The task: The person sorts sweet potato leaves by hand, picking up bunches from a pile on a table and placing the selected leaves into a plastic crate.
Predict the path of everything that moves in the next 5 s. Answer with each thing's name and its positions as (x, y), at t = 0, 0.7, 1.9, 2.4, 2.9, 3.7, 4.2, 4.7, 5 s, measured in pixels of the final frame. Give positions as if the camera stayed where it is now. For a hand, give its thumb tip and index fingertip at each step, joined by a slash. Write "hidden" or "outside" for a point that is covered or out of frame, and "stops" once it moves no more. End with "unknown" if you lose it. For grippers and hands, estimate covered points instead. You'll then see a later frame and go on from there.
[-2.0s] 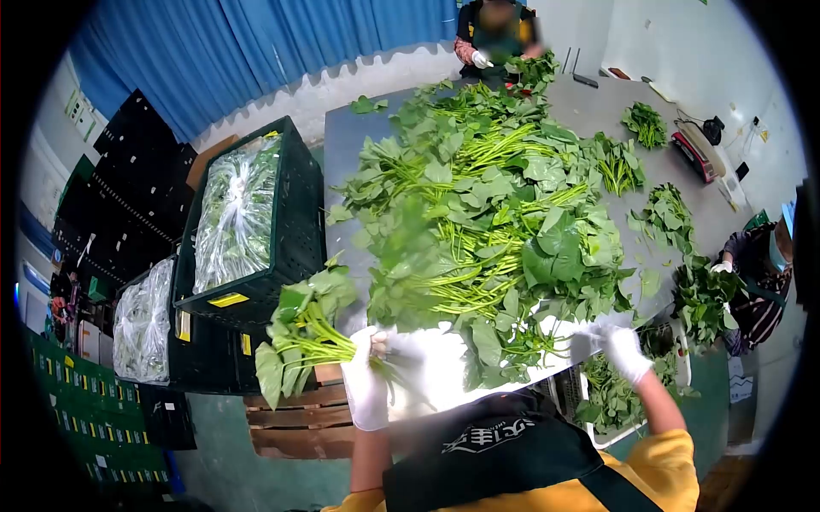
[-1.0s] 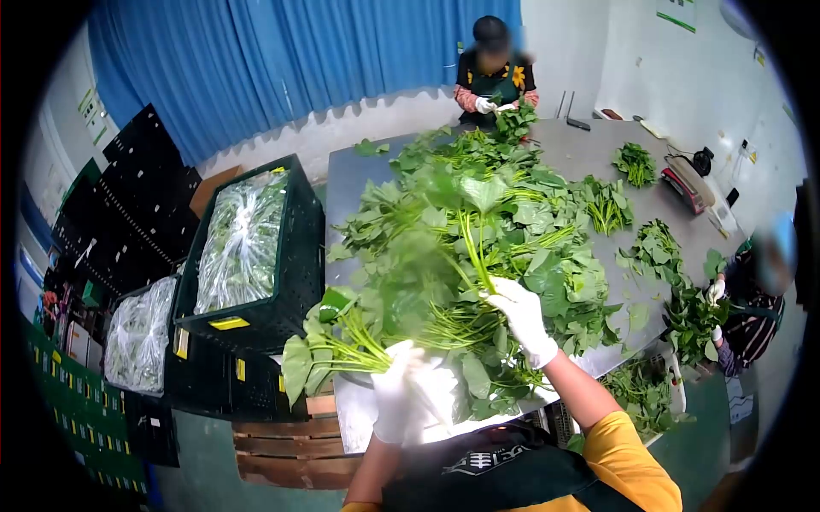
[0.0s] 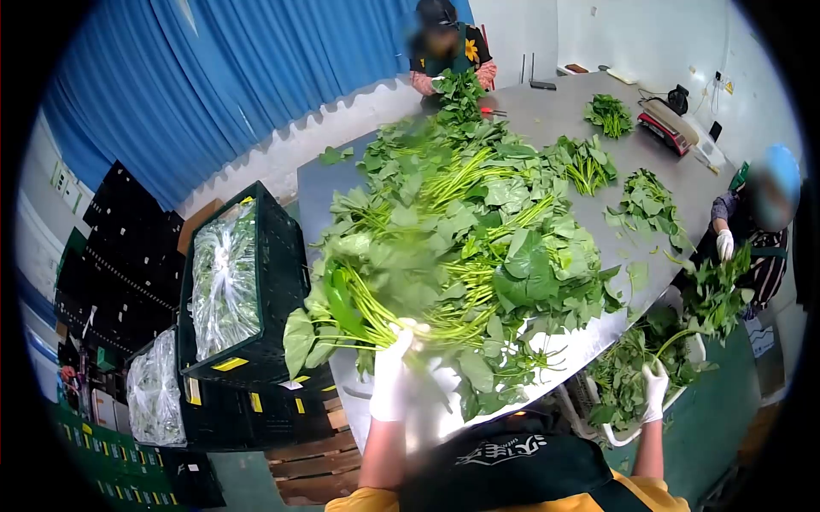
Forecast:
bunch of sweet potato leaves: (352, 314) (382, 329) (344, 364) (329, 392) (308, 423) (351, 360) (364, 335) (375, 329) (426, 317)
sweet potato sprig: hidden hidden hidden (441, 337) (407, 332) (539, 204) (421, 282) hidden hidden
left hand: (412, 330)/(411, 324) (447, 362)/(453, 355) (397, 369)/(403, 364) (380, 391)/(388, 386) (362, 415)/(366, 412) (416, 368)/(421, 363) (436, 341)/(437, 329) (434, 338)/(431, 335) (492, 345)/(489, 338)
right hand: (642, 369)/(650, 361) (505, 374)/(498, 374) (519, 377)/(509, 357) (518, 348)/(513, 339) (472, 318)/(471, 308) (511, 304)/(502, 298) (475, 361)/(472, 359) (548, 350)/(537, 353) (518, 391)/(514, 386)

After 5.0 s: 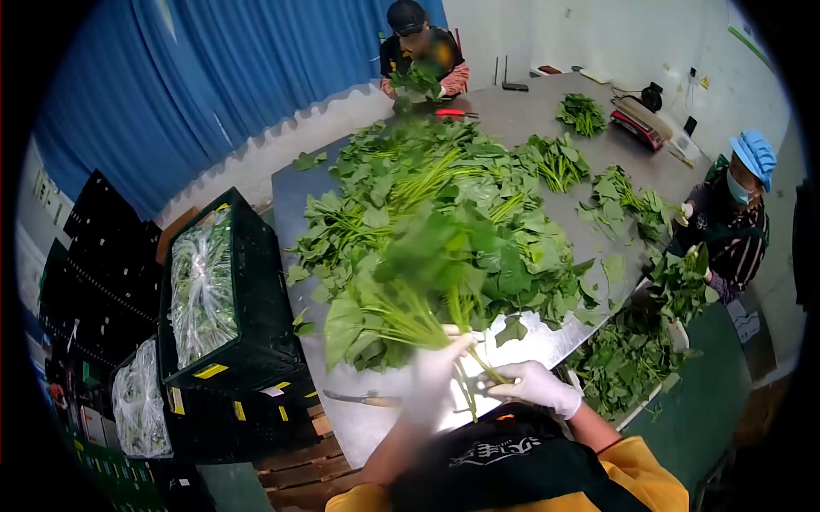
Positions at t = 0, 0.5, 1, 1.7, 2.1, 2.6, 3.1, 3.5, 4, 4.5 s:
bunch of sweet potato leaves: (400, 314) (347, 341) (335, 355) (356, 324) (359, 319) (281, 356) (336, 338) (384, 320) (326, 318) (334, 325)
left hand: (467, 339)/(464, 332) (406, 341)/(409, 338) (400, 356)/(402, 352) (406, 334)/(402, 330) (406, 340)/(401, 336) (326, 363)/(323, 359) (393, 353)/(389, 350) (440, 347)/(438, 343) (373, 334)/(366, 331) (385, 347)/(374, 342)
right hand: (497, 384)/(492, 380) (569, 347)/(574, 340) (448, 311)/(453, 318) (430, 348)/(440, 332) (429, 332)/(434, 301) (456, 293)/(463, 273) (410, 350)/(405, 347) (452, 336)/(441, 335) (577, 375)/(579, 369) (458, 321)/(464, 317)

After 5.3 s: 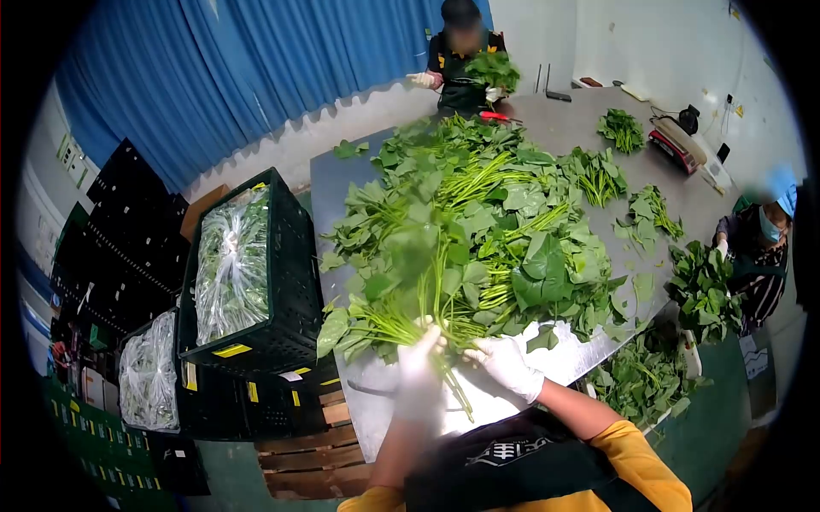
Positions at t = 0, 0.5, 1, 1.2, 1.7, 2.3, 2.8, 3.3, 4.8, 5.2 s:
bunch of sweet potato leaves: (384, 314) (405, 312) (361, 312) (383, 311) (404, 324) (358, 353) (409, 340) (426, 322) (350, 361) (324, 378)
left hand: (439, 331)/(430, 321) (459, 338)/(451, 328) (404, 327)/(397, 321) (429, 332)/(422, 325) (458, 360)/(445, 350) (411, 372)/(411, 373) (457, 376)/(454, 367) (479, 352)/(480, 341) (389, 360)/(396, 353) (371, 379)/(376, 372)
right hand: (469, 351)/(464, 346) (468, 324)/(462, 324) (600, 375)/(609, 372) (562, 360)/(564, 350) (458, 326)/(445, 318) (477, 306)/(469, 301) (450, 365)/(463, 358) (513, 351)/(509, 340) (569, 375)/(572, 365) (489, 356)/(496, 352)

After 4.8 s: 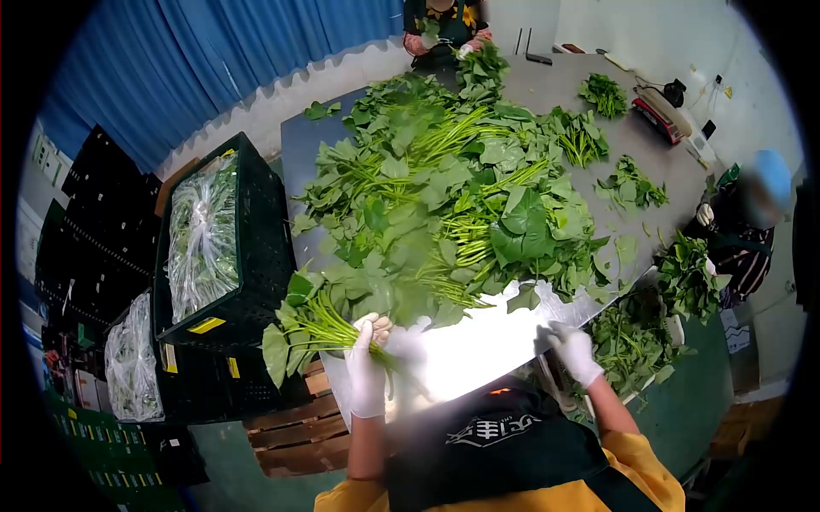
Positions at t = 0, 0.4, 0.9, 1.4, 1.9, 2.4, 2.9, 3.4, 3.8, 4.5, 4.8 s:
bunch of sweet potato leaves: (323, 326) (298, 346) (293, 345) (306, 336) (313, 337) (308, 345) (320, 347) (298, 380) (298, 409) (300, 328) (332, 313)
loose leaf scraps: hidden (472, 307) (633, 274) hidden hidden hidden hidden hidden hidden hidden hidden
sweet potato sprig: hidden hidden hidden (429, 268) (388, 283) hidden hidden hidden hidden hidden hidden
large clump of sweet potato leaves: hidden hidden hidden hidden hidden (388, 267) (388, 267) (367, 275) (371, 270) (483, 157) (515, 185)
left hand: (364, 323)/(371, 316) (346, 345)/(351, 337) (341, 343)/(344, 336) (360, 342)/(369, 333) (377, 339)/(384, 333) (367, 342)/(376, 334) (383, 346)/(389, 341) (360, 374)/(361, 370) (351, 397)/(354, 393) (361, 338)/(363, 334) (391, 329)/(394, 325)
right hand: (553, 336)/(555, 326) (469, 316)/(475, 312) (608, 300)/(591, 298) (462, 273)/(461, 266) (444, 280)/(439, 283) (615, 337)/(618, 319) (447, 293)/(427, 272) (366, 281)/(345, 260) (368, 265)/(355, 246) (529, 128)/(527, 114) (590, 175)/(591, 160)

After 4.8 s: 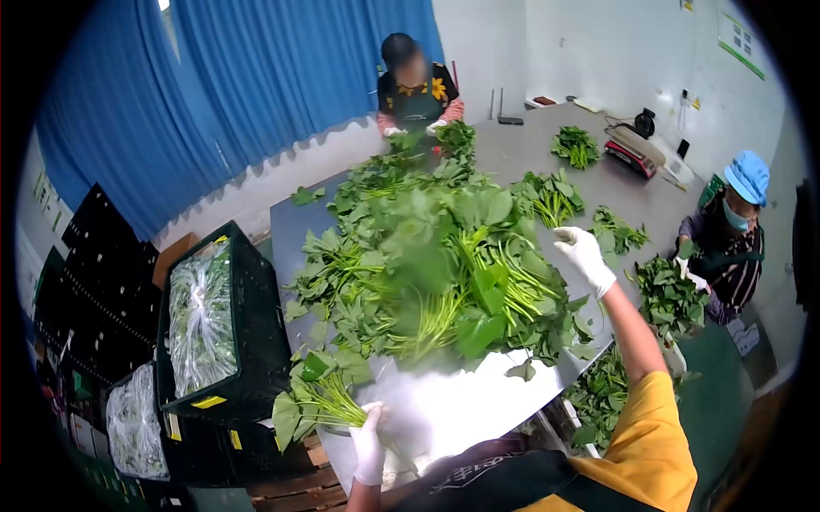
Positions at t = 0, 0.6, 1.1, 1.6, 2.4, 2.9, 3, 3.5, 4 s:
bunch of sweet potato leaves: (323, 397) (333, 396) (337, 380) (386, 356) (363, 335) (366, 348) (372, 353) (357, 367) (386, 351)
sweet potato sprig: hidden (423, 289) (403, 347) (467, 339) (644, 338) hidden hidden hidden hidden
sweet potato sprig: hidden hidden hidden hidden hidden hidden (475, 259) (476, 234) (417, 332)
left hand: (378, 410)/(380, 406) (389, 401)/(393, 397) (396, 395)/(395, 380) (455, 380)/(446, 370) (409, 325)/(405, 323) (426, 333)/(421, 324) (425, 337)/(422, 327) (420, 355)/(418, 347) (458, 353)/(453, 342)
right hand: (556, 246)/(556, 230) (423, 334)/(408, 342) (460, 409)/(439, 410) (476, 414)/(463, 414) (630, 357)/(626, 358) (539, 316)/(536, 302) (494, 309)/(493, 300) (462, 299)/(469, 307) (473, 362)/(474, 356)

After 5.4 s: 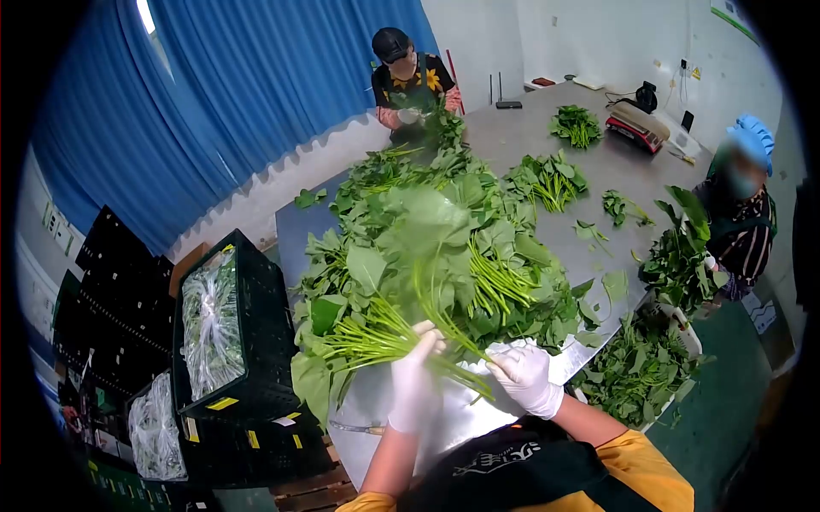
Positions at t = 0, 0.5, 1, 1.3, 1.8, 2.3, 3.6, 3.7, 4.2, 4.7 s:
bunch of sweet potato leaves: (365, 333) (415, 328) (374, 326) (354, 331) (344, 345) (369, 341) (348, 352) (349, 357) (384, 328) (382, 334)
sweet potato sprig: (429, 275) (482, 291) (599, 313) hidden hidden hidden hidden hidden hidden hidden
sweet potato sprig: hidden hidden hidden hidden (512, 204) (443, 284) hidden hidden hidden hidden
handful of sweet potato stems: hidden hidden hidden hidden hidden hidden (468, 237) (485, 205) (417, 275) hidden
left hand: (434, 336)/(431, 324) (473, 350)/(471, 337) (418, 328)/(420, 324) (399, 332)/(397, 323) (399, 344)/(398, 336) (440, 347)/(433, 339) (409, 353)/(407, 338) (408, 352)/(405, 340) (436, 345)/(429, 336) (432, 343)/(421, 334)
right hand: (489, 364)/(492, 357) (477, 341)/(463, 335) (615, 334)/(601, 330) (585, 317)/(573, 314) (568, 248)/(559, 248) (477, 362)/(480, 363) (508, 281)/(510, 279) (517, 272)/(510, 277) (477, 361)/(478, 353) (514, 345)/(507, 343)

